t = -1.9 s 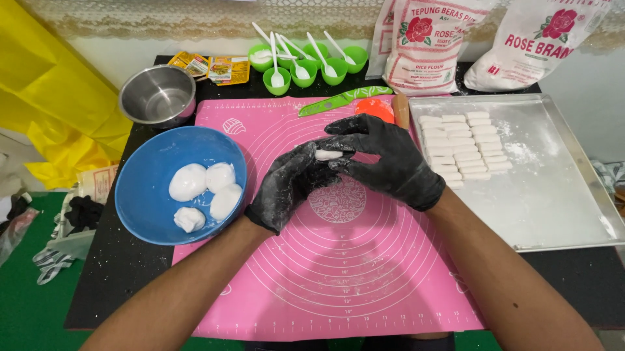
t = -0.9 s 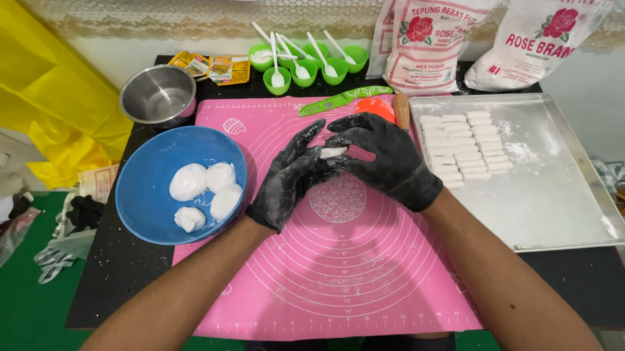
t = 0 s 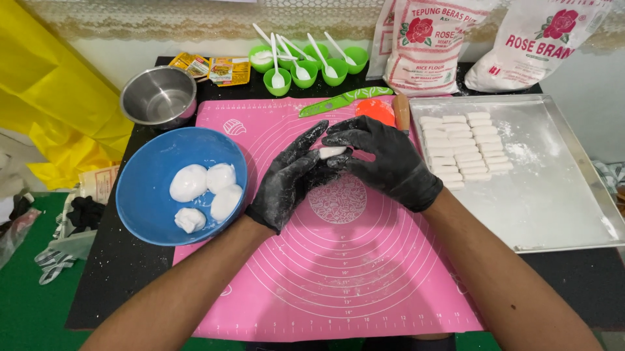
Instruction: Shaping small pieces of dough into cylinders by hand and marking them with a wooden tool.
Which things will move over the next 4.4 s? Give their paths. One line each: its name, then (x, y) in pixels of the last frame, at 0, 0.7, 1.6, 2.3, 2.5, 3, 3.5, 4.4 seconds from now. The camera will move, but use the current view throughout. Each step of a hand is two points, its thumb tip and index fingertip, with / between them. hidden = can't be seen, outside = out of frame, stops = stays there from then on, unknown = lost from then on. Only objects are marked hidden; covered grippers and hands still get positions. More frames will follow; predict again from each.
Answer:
left hand: (321, 151)/(325, 126) (329, 155)/(329, 126) (327, 151)/(328, 127) (327, 152)/(328, 140) (331, 152)/(330, 136) (307, 137)/(326, 126) (305, 138)/(322, 126) (299, 132)/(323, 122)
right hand: (329, 166)/(333, 128) (330, 168)/(327, 136) (331, 165)/(335, 133) (338, 151)/(340, 133) (339, 149)/(344, 128) (331, 160)/(333, 125) (322, 169)/(321, 140) (328, 164)/(333, 127)

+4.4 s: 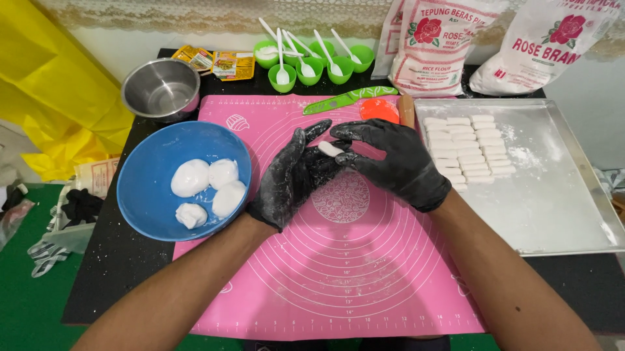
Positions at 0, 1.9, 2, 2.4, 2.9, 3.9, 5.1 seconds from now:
small white dough cylinder: (330, 149) hidden hidden (331, 326) hidden hidden outside
left hand: (304, 131)/(328, 121) (324, 246)/(345, 203) (258, 236)/(325, 200) (273, 254)/(354, 243) (355, 267)/(333, 235) outside/(288, 260) (298, 273)/(385, 298)
right hand: (333, 164)/(339, 127) (347, 255)/(350, 234) (329, 293)/(331, 263) (341, 290)/(335, 261) outside/(271, 285) outside/(275, 306) outside/(334, 314)

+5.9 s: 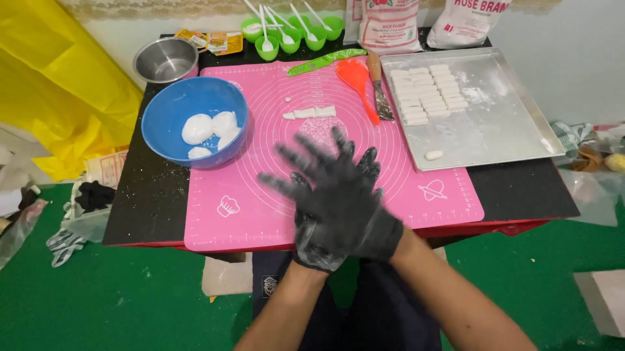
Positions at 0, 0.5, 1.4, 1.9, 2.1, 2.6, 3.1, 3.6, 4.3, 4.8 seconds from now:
small white dough cylinder: hidden hidden (351, 224) (332, 223) (324, 222) (332, 228) (334, 226) (330, 221) (327, 224) (325, 227)
left hand: (293, 163)/(353, 149) (292, 172)/(345, 156) (297, 184)/(335, 171) (288, 219)/(318, 208) (286, 227)/(316, 216) (283, 234)/(314, 223) (286, 232)/(316, 220) stops
right hand: (294, 240)/(261, 178) (277, 231)/(254, 186) (303, 203)/(278, 143) (314, 192)/(294, 152) (328, 229)/(300, 201) (342, 260)/(323, 200) (351, 259)/(329, 191) (333, 224)/(330, 175) (307, 214)/(299, 158) (314, 222)/(313, 177)

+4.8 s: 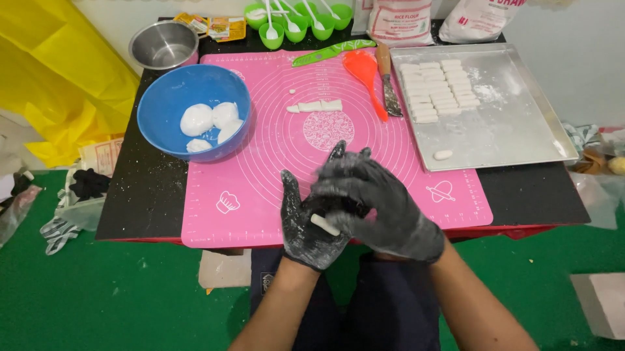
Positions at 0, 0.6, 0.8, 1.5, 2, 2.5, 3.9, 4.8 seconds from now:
small white dough cylinder: (325, 224) (333, 237) (334, 239) (338, 240) (344, 239) (343, 239) (307, 233) (318, 230)
left hand: (284, 227)/(315, 213) (284, 225)/(315, 210) (285, 223)/(316, 208) (283, 224)/(315, 207) (284, 223)/(317, 205) (286, 178)/(336, 150) (266, 184)/(315, 143) (274, 180)/(326, 148)
right hand: (318, 222)/(318, 176) (346, 262)/(333, 211) (347, 261)/(329, 214) (351, 272)/(336, 210) (328, 198)/(328, 169) (322, 215)/(310, 168) (309, 286)/(306, 234) (320, 289)/(305, 224)

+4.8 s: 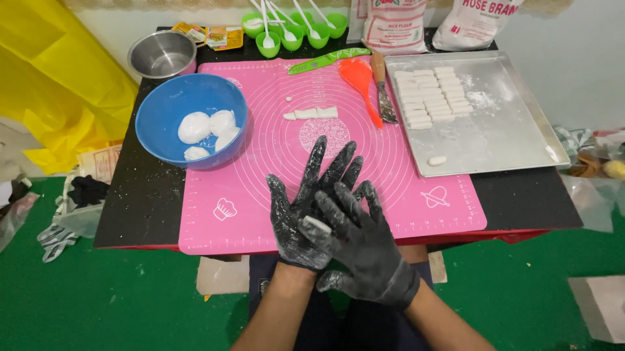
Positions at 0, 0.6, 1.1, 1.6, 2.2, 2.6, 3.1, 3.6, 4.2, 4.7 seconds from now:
small white dough cylinder: (316, 225) (326, 219) (333, 211) (338, 212) (364, 185) (445, 99) (419, 110) (414, 120) (416, 125) (416, 127)
left hand: (273, 177)/(324, 145) (268, 171)/(325, 149) (284, 177)/(333, 155) (308, 174)/(334, 155) (324, 168)/(328, 142) (385, 121)/(380, 97) (410, 113)/(414, 95) (407, 121)/(406, 113) (414, 137)/(407, 126) (411, 141)/(406, 126)
right hand: (318, 283)/(303, 219) (328, 243)/(339, 198) (330, 220)/(346, 188) (341, 222)/(345, 192) (364, 193)/(367, 168) (439, 109)/(446, 88) (419, 127)/(423, 120) (421, 127)/(420, 119) (427, 132)/(418, 121) (429, 135)/(424, 124)

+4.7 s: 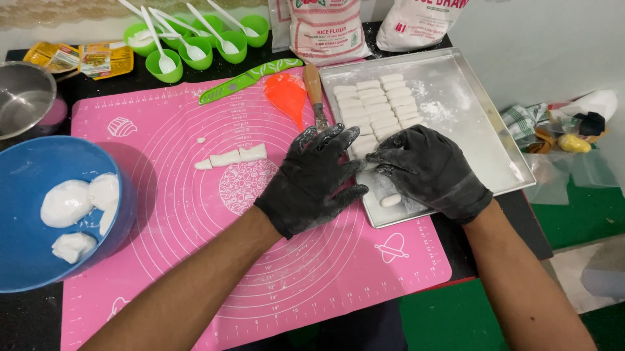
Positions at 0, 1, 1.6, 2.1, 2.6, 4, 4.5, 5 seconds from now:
wooden-handled metal scraper: (317, 105) (317, 105) (317, 105) (313, 95) (308, 85) (252, 85) stops
left hand: (363, 190)/(356, 168) (365, 186)/(364, 152) (249, 112)/(241, 90) (203, 123)/(196, 93) (202, 127)/(187, 95) (240, 138)/(240, 126) stops
right hand: (386, 172)/(379, 158) (383, 172)/(387, 161) (365, 153)/(368, 133) (277, 112)/(294, 89) (306, 102)/(314, 87) (250, 102)/(256, 82) (252, 102)/(257, 91) (251, 106)/(253, 92)

